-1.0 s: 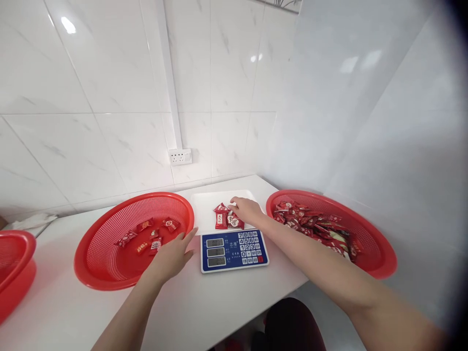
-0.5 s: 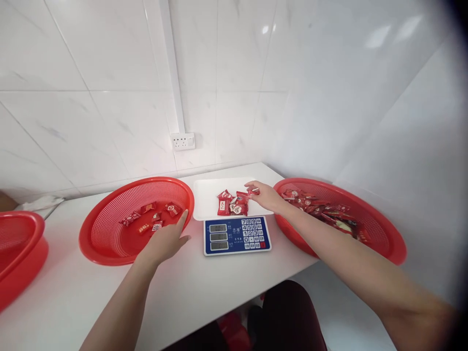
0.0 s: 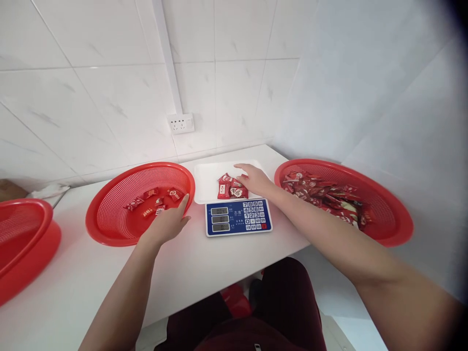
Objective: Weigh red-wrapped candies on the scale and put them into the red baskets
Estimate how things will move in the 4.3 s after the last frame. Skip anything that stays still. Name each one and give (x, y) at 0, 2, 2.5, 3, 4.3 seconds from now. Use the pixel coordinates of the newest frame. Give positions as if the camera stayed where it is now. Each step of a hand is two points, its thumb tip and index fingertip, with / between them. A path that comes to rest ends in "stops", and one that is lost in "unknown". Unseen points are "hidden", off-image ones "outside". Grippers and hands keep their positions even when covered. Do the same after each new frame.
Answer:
red plastic basket: (140, 203) hidden (121, 209) outside outside
right hand: (238, 176)/(232, 166) (301, 204)/(306, 205) (297, 204)/(293, 196) (295, 195)/(293, 194) (319, 190)/(311, 178)

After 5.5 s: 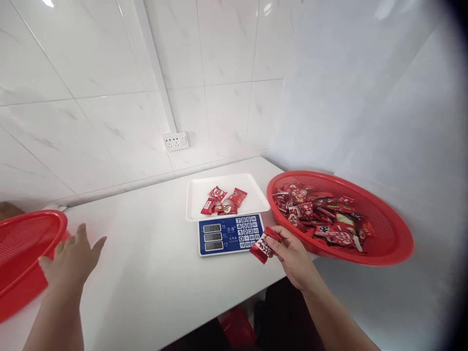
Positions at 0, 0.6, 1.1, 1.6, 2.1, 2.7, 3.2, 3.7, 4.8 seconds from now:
red plastic basket: (26, 252) (86, 242) (128, 236) (123, 239) stops
red-wrapped candy: (238, 197) (238, 197) (238, 197) (238, 197) (238, 197) (239, 193) (213, 184) hidden hidden
small bunch of red-wrapped candies: (210, 206) (210, 206) (210, 206) (212, 206) (172, 215) (149, 236) stops
red candy with white label: (264, 246) (261, 250) (261, 252) (260, 255) (261, 252) (271, 259) (264, 252) (222, 202) (220, 199)
right hand: (267, 235)/(265, 235) (264, 241)/(261, 241) (262, 243)/(259, 244) (262, 246)/(258, 245) (263, 242)/(259, 244) (274, 249)/(269, 250) (269, 242)/(265, 244) (232, 202)/(232, 186) (301, 211)/(294, 207)

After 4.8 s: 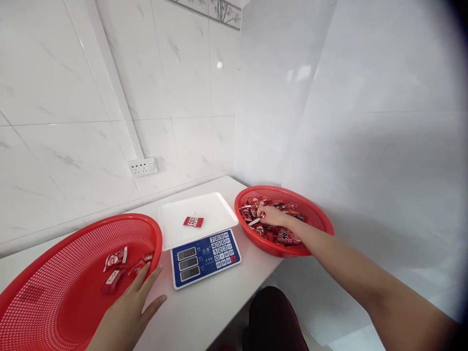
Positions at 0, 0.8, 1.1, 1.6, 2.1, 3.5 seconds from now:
bunch of red and white candies: (261, 213) (232, 204) (211, 213) (179, 231) (179, 231) (201, 224)
left hand: (159, 291)/(160, 267) (171, 285)/(173, 265) (154, 294)/(155, 273) (152, 294)/(154, 275) (159, 292)/(161, 274) (154, 300)/(158, 279)
right hand: (263, 221)/(258, 219) (230, 200)/(228, 195) (200, 206)/(197, 202) (195, 220)/(191, 214) (198, 222)/(195, 223) (202, 226)/(196, 221)

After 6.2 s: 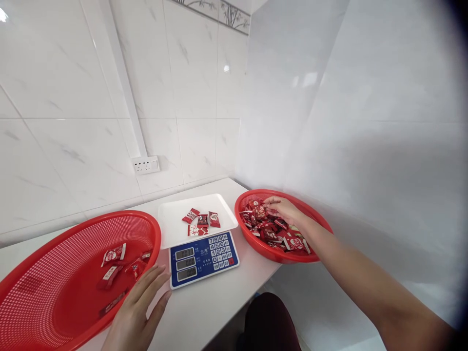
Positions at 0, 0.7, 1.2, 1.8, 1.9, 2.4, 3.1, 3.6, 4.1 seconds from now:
bunch of red and white candies: (200, 226) (200, 226) (200, 226) (200, 226) (200, 226) (200, 226) (209, 222) stops
red-wrapped candy: (265, 208) (232, 224) (195, 260) (213, 224) (213, 224) (206, 229) hidden hidden hidden
left hand: (167, 293)/(169, 274) (194, 284)/(197, 266) (193, 262)/(192, 266) (184, 273)/(183, 256) (186, 270)/(185, 253) (173, 246)/(159, 211) (217, 220)/(209, 212) (213, 223)/(208, 211) (215, 225)/(213, 220)
right hand: (266, 205)/(264, 203) (231, 212)/(222, 206) (201, 253)/(203, 260) (212, 225)/(208, 220) (212, 227)/(208, 222) (223, 235)/(216, 228) (250, 238)/(246, 227) stops

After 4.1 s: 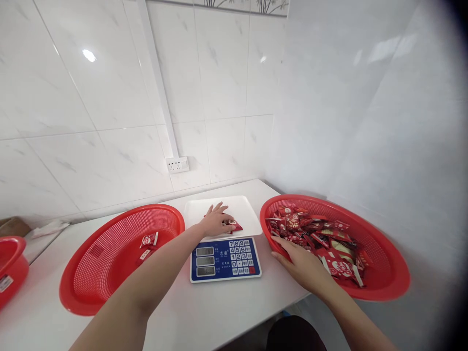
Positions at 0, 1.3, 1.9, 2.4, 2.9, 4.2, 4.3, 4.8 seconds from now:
red candy with white label: hidden hidden (213, 207) (209, 212) (212, 218) hidden hidden hidden
bunch of red and white candies: (231, 225) (231, 221) (211, 229) (210, 230) (213, 224) (233, 224) (231, 223) (206, 220)
red-wrapped candy: hidden (238, 219) (234, 216) (234, 216) (234, 216) (237, 217) (235, 216) (212, 211)
left hand: (235, 227)/(235, 222) (238, 227)/(235, 218) (217, 209)/(217, 198) (212, 234)/(217, 217) (214, 226)/(216, 218) (234, 218)/(231, 215) (233, 217)/(230, 214) (214, 212)/(208, 215)

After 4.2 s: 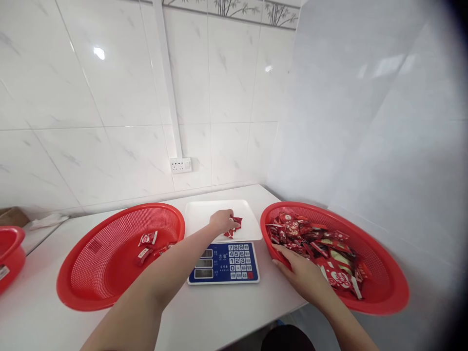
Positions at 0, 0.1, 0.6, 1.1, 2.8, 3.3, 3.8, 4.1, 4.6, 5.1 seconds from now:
red plastic basket: (121, 255) (121, 255) (121, 255) (121, 255) (124, 253) (26, 350) outside outside stops
bunch of red and white candies: (233, 227) (231, 227) (207, 222) (172, 223) (212, 224) (212, 224) (212, 224) (212, 224) (212, 224) (216, 224)
red-wrapped candy: (237, 221) (236, 220) (213, 213) (179, 214) (220, 213) stops
left hand: (234, 221)/(232, 218) (233, 221)/(230, 218) (216, 215)/(209, 217) (178, 215)/(174, 219) (102, 241)/(84, 225) (38, 275)/(63, 253) unknown

